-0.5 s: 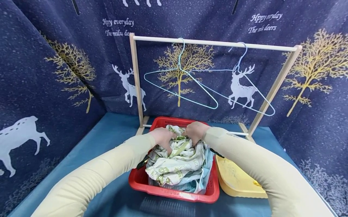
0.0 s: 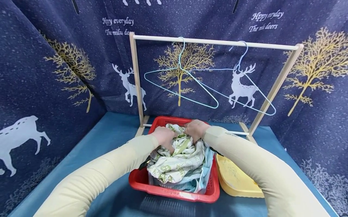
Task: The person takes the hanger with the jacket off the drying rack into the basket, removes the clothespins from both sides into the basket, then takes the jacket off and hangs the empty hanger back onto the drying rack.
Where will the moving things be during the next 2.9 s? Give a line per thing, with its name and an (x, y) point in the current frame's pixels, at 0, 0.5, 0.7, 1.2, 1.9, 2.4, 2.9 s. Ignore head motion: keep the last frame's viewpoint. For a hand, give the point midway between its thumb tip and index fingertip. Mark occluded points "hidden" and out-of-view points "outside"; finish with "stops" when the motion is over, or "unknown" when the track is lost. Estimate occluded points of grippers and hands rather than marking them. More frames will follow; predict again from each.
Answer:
left hand: (175, 145) (176, 142) (175, 142) (173, 133) (175, 137) (175, 146) unknown
right hand: (191, 141) (190, 138) (190, 137) (189, 131) (187, 133) (184, 144) unknown

